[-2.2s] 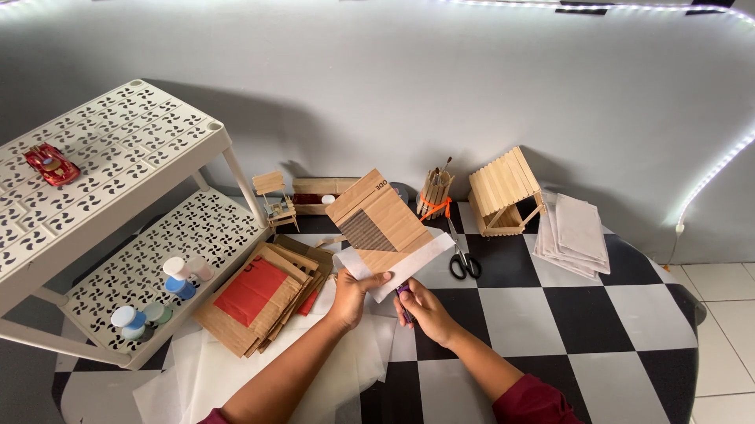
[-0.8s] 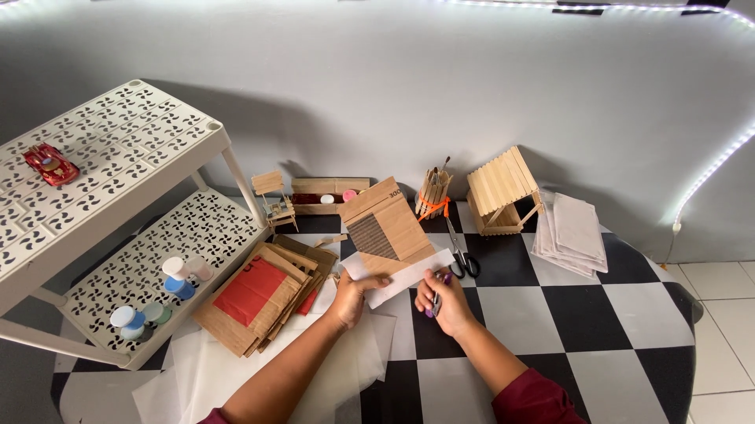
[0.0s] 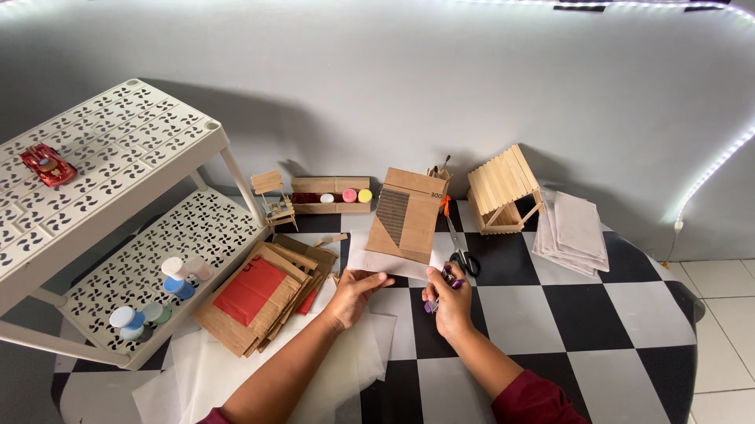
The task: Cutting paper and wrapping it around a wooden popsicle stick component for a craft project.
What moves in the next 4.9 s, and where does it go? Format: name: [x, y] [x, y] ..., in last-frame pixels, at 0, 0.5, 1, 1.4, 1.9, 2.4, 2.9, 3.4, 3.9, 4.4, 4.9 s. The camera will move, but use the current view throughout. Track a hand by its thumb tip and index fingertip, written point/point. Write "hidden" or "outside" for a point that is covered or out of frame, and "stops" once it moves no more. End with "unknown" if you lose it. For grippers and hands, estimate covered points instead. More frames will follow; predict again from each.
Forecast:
cardboard piece wrapped in white paper: [405, 224] [394, 230] [374, 223] [397, 234] [399, 237] [386, 230] [408, 257] [399, 257] [397, 268] [395, 267] [394, 240]
purple stapler: [441, 292] [433, 296] [404, 303] [409, 303] [409, 302] [415, 302] [460, 280] [461, 280] [463, 284] [461, 295] [427, 308]
left hand: [383, 277]/[380, 263] [397, 272]/[393, 263] [385, 267]/[382, 261] [405, 276]/[401, 271] [405, 278]/[402, 273] [389, 270]/[381, 257] [373, 284]/[376, 262] [365, 276]/[369, 257] [365, 282]/[374, 259] [360, 271]/[367, 238] [393, 266]/[388, 253]
right hand: [429, 269]/[433, 267] [414, 278]/[423, 282] [398, 291]/[390, 281] [402, 282]/[399, 280] [405, 279]/[402, 276] [429, 272]/[404, 270] [461, 245]/[455, 242] [454, 249]/[451, 252] [448, 266]/[446, 261] [441, 276]/[437, 269] [410, 286]/[416, 283]

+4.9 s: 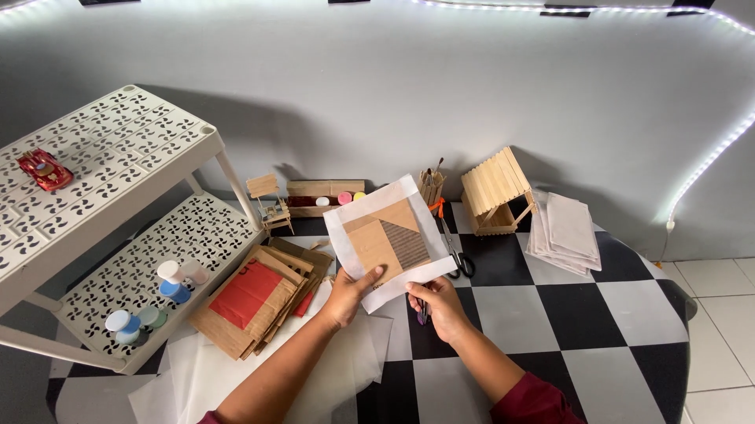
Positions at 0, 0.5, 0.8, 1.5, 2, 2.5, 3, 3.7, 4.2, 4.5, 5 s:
cardboard piece wrapped in white paper: [388, 241] [389, 244] [392, 244] [398, 250] [386, 235] [389, 237] [395, 245] [388, 242] [404, 230] [379, 232] [387, 236]
purple stapler: [422, 309] [423, 309] [425, 309] [425, 310] [410, 305] [407, 308] [407, 302] [434, 296] [430, 299] [415, 305] [409, 313]
left hand: [388, 267]/[383, 255] [394, 270]/[387, 256] [398, 273]/[388, 255] [415, 295]/[398, 259] [395, 281]/[381, 251] [396, 284]/[382, 255] [402, 290]/[389, 264] [385, 287]/[377, 260] [401, 286]/[386, 262] [388, 263]/[381, 259] [395, 273]/[391, 273]
right hand: [405, 287]/[411, 284] [406, 282]/[413, 284] [408, 280]/[415, 285] [411, 277]/[418, 279] [396, 300]/[401, 268] [390, 305]/[395, 282] [391, 299]/[394, 299] [425, 268]/[428, 270] [425, 269]/[424, 278] [408, 280]/[410, 283] [397, 289]/[397, 287]

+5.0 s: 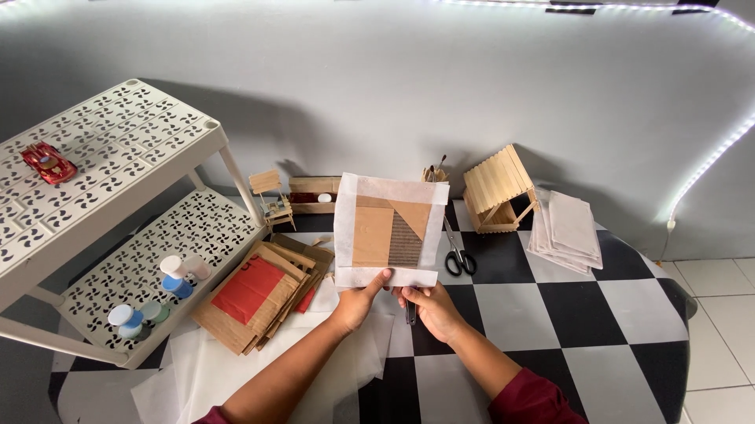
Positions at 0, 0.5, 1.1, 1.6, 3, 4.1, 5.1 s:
cardboard piece wrapped in white paper: [389, 232] [398, 239] [380, 225] [406, 276] [408, 277] [414, 293] [401, 259]
purple stapler: [410, 309] [408, 308] [431, 288] hidden [446, 273] stops
left hand: [397, 268]/[393, 269] [403, 271]/[400, 285] [371, 257]/[360, 244] [378, 287]/[375, 248] [363, 262]/[364, 255] [369, 270]/[374, 260] [361, 264]/[359, 244]
right hand: [399, 284]/[399, 283] [402, 281]/[399, 277] [424, 266]/[420, 268] [462, 241]/[436, 248] [377, 268]/[371, 265] [385, 267]/[381, 273] [402, 249]/[393, 243]

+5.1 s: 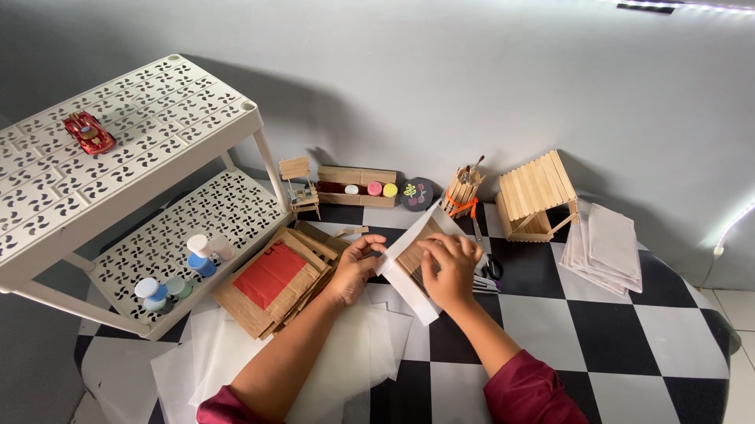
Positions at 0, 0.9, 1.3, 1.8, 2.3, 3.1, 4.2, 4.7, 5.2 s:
cardboard piece wrapped in white paper: [427, 260] [384, 208] [369, 234] [368, 219] [370, 221] [371, 225] [368, 228] [374, 237] [371, 236]
left hand: [385, 261]/[385, 240] [385, 266]/[381, 232] [419, 272]/[401, 246] [398, 257]/[389, 246] [397, 261]/[390, 250] [404, 265]/[396, 251] [402, 264]/[390, 251] [404, 261]/[383, 243] [405, 258]/[383, 239]
right hand: [429, 251]/[420, 244] [404, 275]/[407, 262] [405, 266]/[403, 266] [408, 266]/[407, 260] [405, 266]/[406, 264] [408, 261]/[423, 247] [411, 260]/[415, 259] stops

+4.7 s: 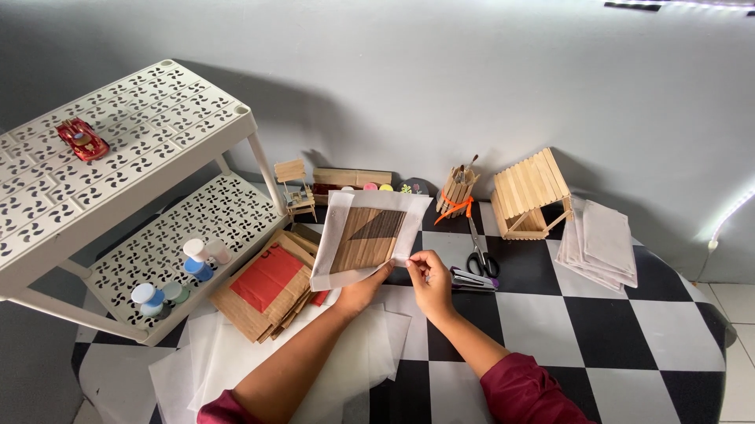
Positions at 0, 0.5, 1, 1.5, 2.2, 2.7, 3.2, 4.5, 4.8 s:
cardboard piece wrapped in white paper: [369, 238] [367, 237] [364, 225] [365, 219] [357, 217] [367, 224] [363, 226] [380, 241] [380, 240]
purple stapler: [474, 280] [474, 280] [474, 280] [474, 280] [439, 256] [420, 264] [425, 264] [417, 276] [417, 276]
left hand: [400, 262]/[379, 244] [401, 258]/[379, 240] [396, 265]/[386, 252] [394, 265]/[388, 255] [394, 258]/[383, 250] [399, 265]/[392, 257] [394, 261]/[387, 255] [407, 269]/[393, 249] [408, 271]/[398, 253]
right hand: [409, 260]/[411, 261] [405, 262]/[406, 261] [405, 262]/[407, 262] [403, 265]/[403, 269] [431, 270]/[440, 256] [405, 269]/[410, 271] [409, 263]/[411, 262] [402, 279]/[417, 284] [400, 277]/[419, 285]

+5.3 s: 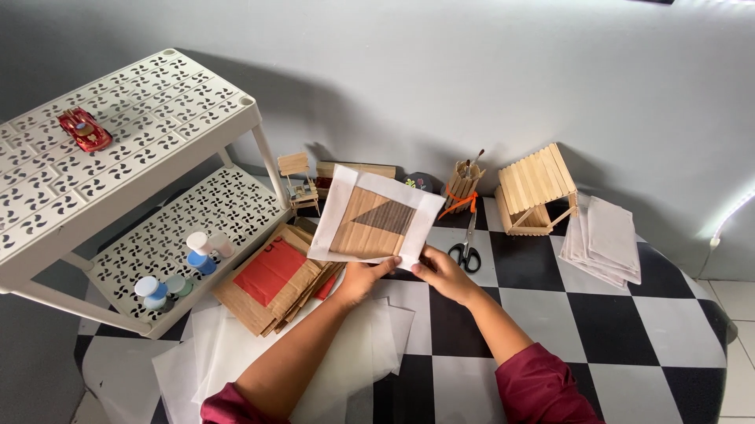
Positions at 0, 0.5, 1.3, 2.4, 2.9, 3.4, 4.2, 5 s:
cardboard piece wrapped in white paper: [375, 220] [383, 218] [428, 210] [399, 199] [403, 202] [418, 209] [413, 214] [366, 217]
purple stapler: [426, 263] [442, 252] [485, 246] [450, 256] [415, 266] [418, 268] [444, 256] [434, 274]
left hand: [403, 261]/[397, 257] [396, 250]/[391, 246] [387, 244]/[383, 246] [397, 255]/[389, 248] [405, 260]/[401, 251] [406, 266]/[402, 265] [400, 258]/[383, 230] [391, 236]/[379, 236]
right hand: [406, 262]/[405, 262] [427, 255]/[424, 252] [469, 241]/[465, 231] [428, 252]/[424, 246] [400, 270]/[406, 270] [404, 269]/[415, 284] [423, 254]/[426, 255] [427, 254]/[417, 248]

